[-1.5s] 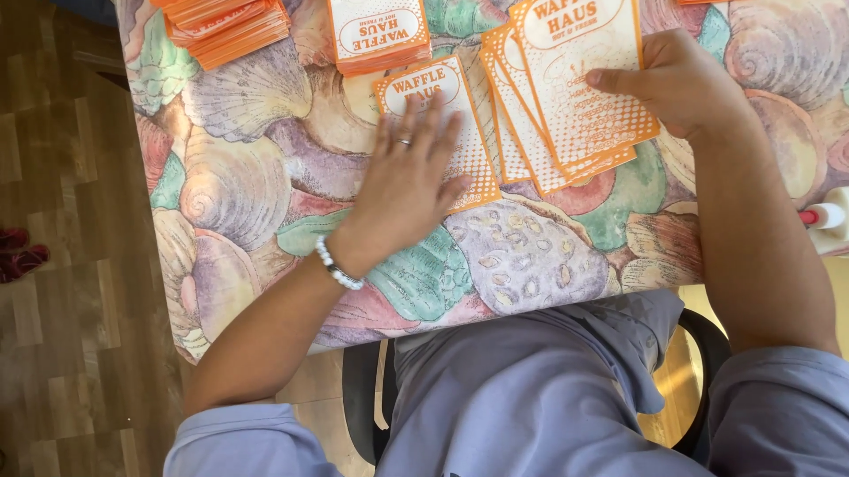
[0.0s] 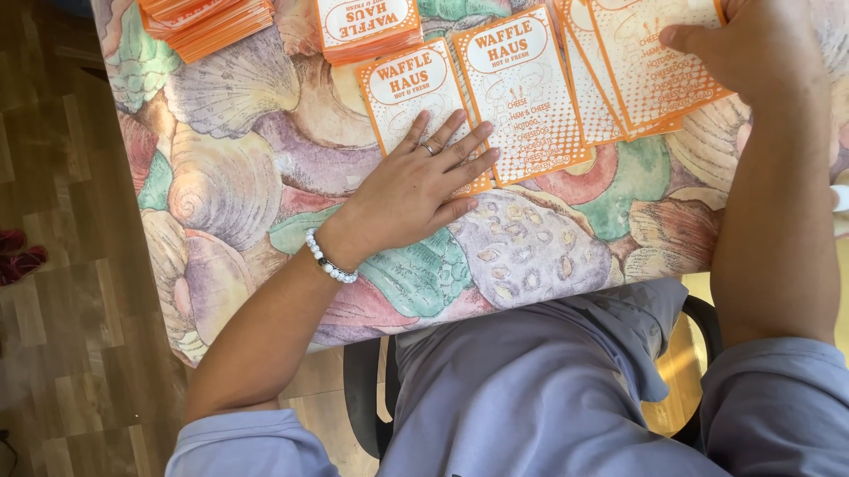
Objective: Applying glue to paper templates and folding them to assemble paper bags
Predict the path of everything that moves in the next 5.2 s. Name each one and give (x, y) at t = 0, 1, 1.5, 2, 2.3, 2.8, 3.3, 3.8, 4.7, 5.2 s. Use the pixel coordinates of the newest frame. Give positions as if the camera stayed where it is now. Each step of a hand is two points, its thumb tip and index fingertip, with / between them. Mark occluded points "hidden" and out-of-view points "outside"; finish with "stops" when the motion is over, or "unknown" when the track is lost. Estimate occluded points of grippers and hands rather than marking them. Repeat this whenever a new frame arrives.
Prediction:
orange and white Waffle Haus paper bag template: (659, 46) (685, 44) (760, 28) (740, 90) (752, 120) (731, 157) (713, 139) (691, 136) (688, 164) (680, 172)
white glue bottle with red nozzle: (841, 205) (841, 205) (841, 205) (841, 205) (841, 205) (841, 205) (841, 205) outside (756, 271) (719, 294)
orange and white Waffle Haus paper bag template: (613, 69) (603, 75) (596, 86) stops
orange and white Waffle Haus paper bag template: (639, 61) (650, 65) (719, 55) (754, 29) (754, 29) (754, 29) (754, 29) hidden hidden hidden
left hand: (479, 201)/(499, 152) (480, 203)/(498, 154) (481, 202)/(500, 162) (606, 211)/(650, 166) (654, 199)/(738, 145) (643, 124)/(715, 126) (604, 127)/(601, 142) (646, 229)/(691, 189) (630, 249)/(677, 227) (619, 259)/(672, 232)
right hand: (670, 41)/(749, 29) (691, 31)/(725, 22) (770, 32)/(804, 56) (759, 102)/(798, 44) (778, 118)/(833, 68) (747, 137)/(779, 126) outside outside (701, 250)/(740, 257) (689, 269)/(785, 303)

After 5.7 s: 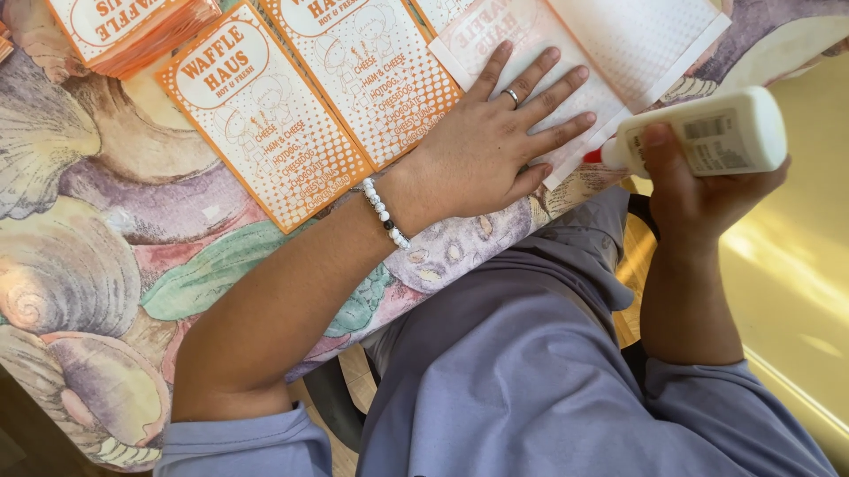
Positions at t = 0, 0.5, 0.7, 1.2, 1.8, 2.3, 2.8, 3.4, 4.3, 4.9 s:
orange and white Waffle Haus paper bag template: (580, 50) (579, 53) (577, 55) (579, 52) (582, 52) (579, 50) (564, 60) (571, 61) (552, 55) (539, 59)
white glue bottle with red nozzle: (699, 136) (720, 117) (664, 159) (706, 127) (764, 90) (762, 99) (833, 115) (830, 147) (675, 157) (652, 155)
left hand: (553, 168)/(596, 118) (553, 169)/(597, 117) (552, 170)/(595, 118) (554, 168)/(596, 117) (551, 169)/(597, 115) (553, 165)/(599, 116) (567, 170)/(598, 111) (565, 157)/(594, 97) (539, 161)/(574, 122) (526, 172)/(565, 123)
right hand: (659, 133)/(748, 135) (687, 109)/(773, 118) (620, 148)/(648, 169) (674, 122)/(749, 129) (739, 80)/(789, 94) (715, 90)/(739, 102) (794, 101)/(827, 107) (777, 144)/(815, 151) (598, 158)/(627, 152) (638, 147)/(658, 153)

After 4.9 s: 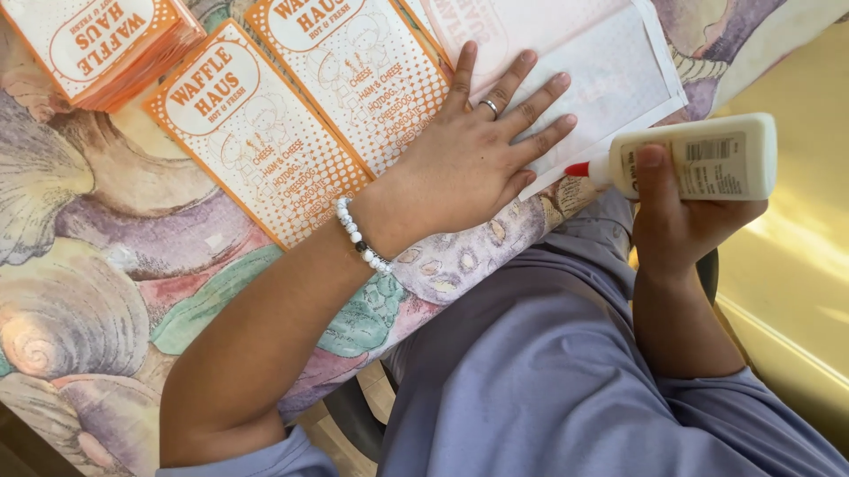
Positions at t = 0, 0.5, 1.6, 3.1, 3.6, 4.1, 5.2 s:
orange and white Waffle Haus paper bag template: (544, 56) (538, 57) (537, 53) (545, 54) (546, 50) (586, 94) (624, 155)
white glue bottle with red nozzle: (690, 160) (704, 160) (709, 147) (819, 86) hidden hidden hidden
left hand: (537, 173)/(575, 120) (538, 176)/(575, 121) (533, 179)/(573, 123) (535, 178)/(576, 121) (535, 178)/(570, 132) (551, 215)/(583, 171) (592, 173)/(577, 162)
right hand: (654, 139)/(675, 143) (672, 138)/(707, 149) (678, 132)/(727, 133) (814, 65)/(830, 88) unknown

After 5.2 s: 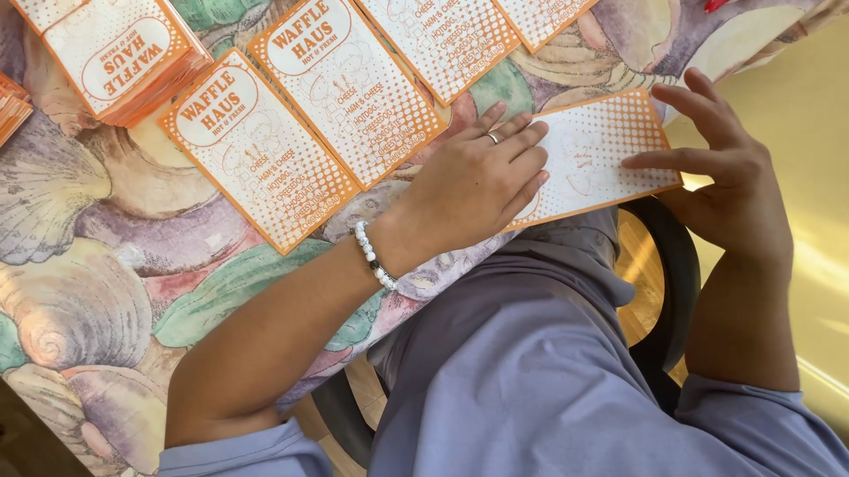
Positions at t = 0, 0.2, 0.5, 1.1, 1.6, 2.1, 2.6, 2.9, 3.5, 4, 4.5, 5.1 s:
orange and white Waffle Haus paper bag template: (577, 159) (560, 160) (557, 161) (612, 180) (594, 172) (591, 171) (548, 175) (554, 151) (565, 174) (595, 134) (605, 134) (587, 138)
left hand: (545, 174)/(534, 166) (538, 175)/(527, 165) (539, 179)/(525, 173) (577, 168)/(560, 162) (548, 153)/(552, 137) (542, 149)/(547, 136) (529, 133)/(525, 115) (504, 112)/(493, 109) (536, 131)/(513, 147) (502, 90)/(490, 65) (492, 84)/(492, 80) (489, 118)/(483, 128)
right hand: (644, 172)/(633, 164) (666, 196)/(692, 133) (634, 185)/(668, 132) (649, 198)/outside (673, 141)/outside (670, 132)/(793, 35) (568, 177)/(615, 71) (619, 131)/(643, 74) (602, 202)/(676, 28) (682, 110)/(829, 3) (709, 89)/(836, 3) (653, 60)/(669, 50)

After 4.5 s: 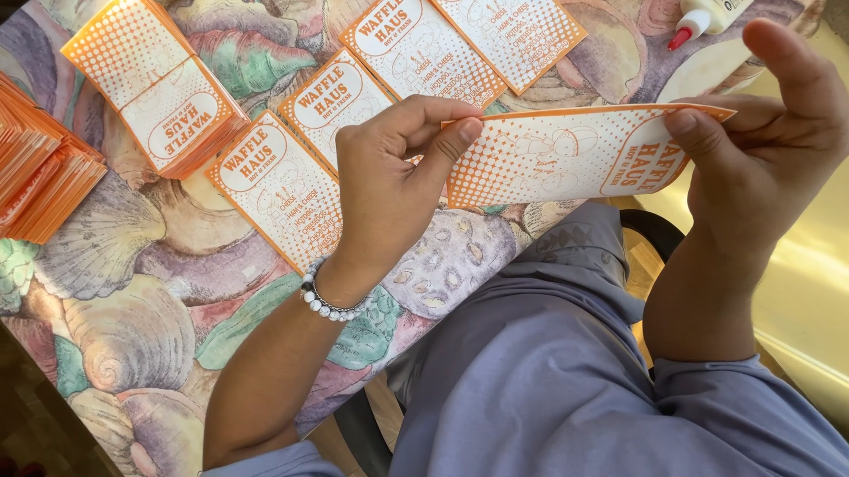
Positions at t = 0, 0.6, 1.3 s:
orange and white Waffle Haus paper bag template: (578, 155) (569, 160) (543, 176)
left hand: (475, 122)/(476, 119) (480, 149)/(476, 158) (503, 247)/(496, 181)
right hand: (669, 112)/(762, 36) (624, 90)/(636, 81) (559, 150)/(520, 144)

